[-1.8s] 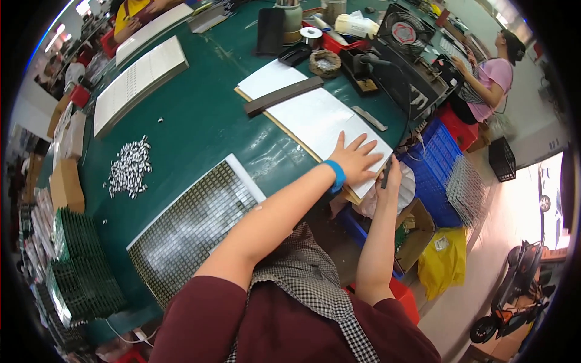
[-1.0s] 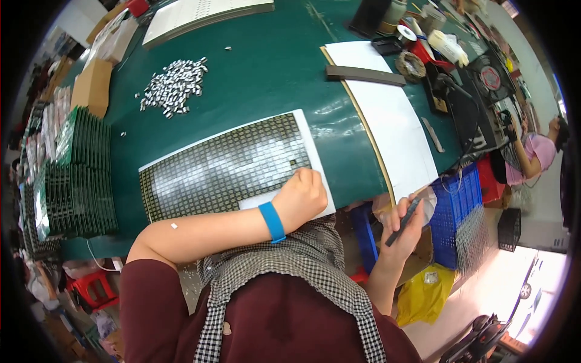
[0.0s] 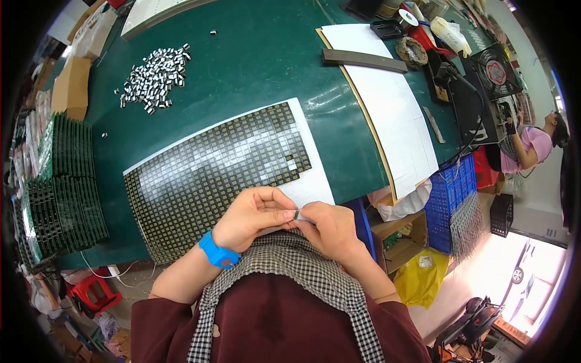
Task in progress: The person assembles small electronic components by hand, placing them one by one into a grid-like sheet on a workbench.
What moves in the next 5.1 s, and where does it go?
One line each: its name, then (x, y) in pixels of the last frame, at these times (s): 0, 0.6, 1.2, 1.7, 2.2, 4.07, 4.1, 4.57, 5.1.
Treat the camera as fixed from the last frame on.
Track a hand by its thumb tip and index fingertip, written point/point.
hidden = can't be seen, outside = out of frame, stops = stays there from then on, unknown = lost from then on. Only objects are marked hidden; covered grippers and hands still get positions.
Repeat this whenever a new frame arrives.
dark foam strip with white backing: (307, 219) (331, 218) (326, 214) (321, 220) (324, 203) (334, 214) (332, 214) (317, 227) (308, 228)
small metal component: (296, 214) (184, 95) hidden hidden hidden hidden hidden hidden hidden
small metal component: hidden hidden (304, 195) (305, 212) hidden hidden hidden hidden hidden
left hand: (290, 212)/(295, 208) (277, 176)/(281, 161) (298, 192)/(300, 181) (299, 207)/(302, 192) (264, 157)/(268, 137) (236, 159)/(239, 139) (246, 163)/(247, 141) (302, 211)/(303, 197) (292, 217)/(295, 205)
right hand: (294, 221)/(304, 213) (328, 196)/(324, 196) (309, 214)/(321, 203) (301, 218)/(312, 209) (316, 203)/(319, 196) (335, 181)/(322, 173) (337, 179)/(320, 171) (314, 189)/(295, 183) (308, 207)/(294, 220)

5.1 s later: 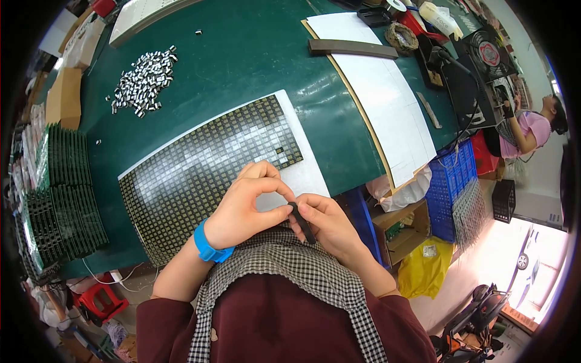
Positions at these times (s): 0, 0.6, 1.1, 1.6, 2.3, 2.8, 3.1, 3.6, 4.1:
dark foam strip with white backing: (302, 222) (318, 215) (311, 211) (306, 211) (311, 206) (311, 212) (310, 213) (291, 217) (308, 212)
small metal component: hidden hidden (291, 203) (289, 202) (209, 95) stops
small metal component: hidden hidden hidden hidden hidden (291, 202) (294, 204) (278, 214) (203, 99)
left hand: (286, 211)/(288, 199) (273, 189)/(275, 171) (283, 202)/(291, 194) (286, 206)/(291, 198) (266, 188)/(267, 174) (285, 204)/(290, 196) (288, 205)/(292, 198) (268, 207)/(274, 197) (252, 192)/(258, 178)
right hand: (302, 200)/(289, 214) (316, 200)/(306, 204) (299, 208)/(305, 198) (297, 209)/(302, 199) (298, 204)/(302, 195) (296, 207)/(302, 197) (299, 208)/(304, 200) (285, 218)/(288, 209) (292, 210)/(296, 200)

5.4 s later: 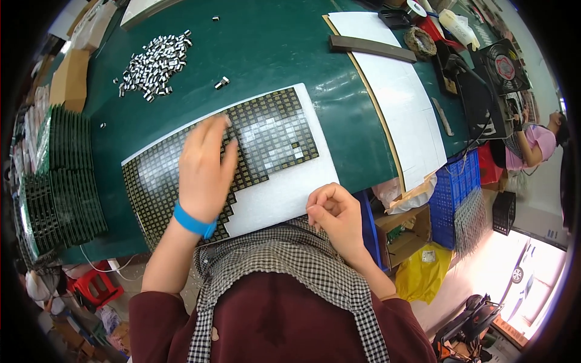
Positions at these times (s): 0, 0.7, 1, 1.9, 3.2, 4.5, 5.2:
small metal component: hidden (283, 189) (295, 209) (297, 212) (200, 100) stops
small metal component: hidden hidden hidden hidden (289, 204) (152, 109) (152, 109)
small metal component: hidden hidden hidden hidden hidden (269, 187) (291, 214)
left hand: (228, 141)/(226, 120) (276, 199)/(278, 182) (283, 204)/(294, 200) (290, 209)/(294, 205) (281, 202)/(287, 196) (256, 190)/(260, 175) (285, 210)/(288, 200)
right hand: (306, 209)/(312, 204) (313, 210)/(309, 195) (305, 215)/(307, 196) (305, 216)/(311, 194) (297, 213)/(303, 188) (300, 211)/(305, 191) (292, 220)/(298, 198)

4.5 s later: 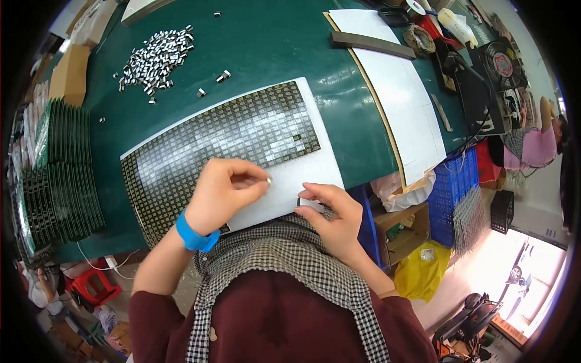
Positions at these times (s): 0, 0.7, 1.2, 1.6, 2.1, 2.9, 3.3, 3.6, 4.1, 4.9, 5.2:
dark foam strip with white backing: (311, 205) (309, 210) (313, 208) (316, 207) (313, 192) (307, 205) (301, 208) (314, 195) (313, 198) (312, 198) (319, 195)
small metal component: (269, 181) (292, 208) (261, 171) (238, 142) (216, 137) stops
small metal component: hidden hidden hidden hidden hidden (291, 203) (273, 197) hidden hidden hidden hidden
small metal component: hidden hidden hidden hidden hidden hidden hidden hidden (294, 193) (202, 82) hidden
left hand: (257, 184)/(260, 169) (286, 204)/(289, 194) (290, 209)/(289, 198) (232, 143)/(233, 130) (256, 178)/(258, 164) (289, 201)/(296, 189) (261, 195)/(272, 179) (266, 175)/(270, 158) (287, 191)/(292, 185) (254, 150)/(261, 130) (274, 173)/(278, 157)
right hand: (301, 205)/(306, 184) (293, 214)/(299, 191) (293, 215)/(288, 195) (314, 194)/(310, 193) (313, 195)/(310, 183) (300, 206)/(303, 186) (294, 212)/(291, 195) (306, 199)/(307, 188) (305, 202)/(309, 181) (302, 201)/(304, 187) (308, 198)/(313, 182)

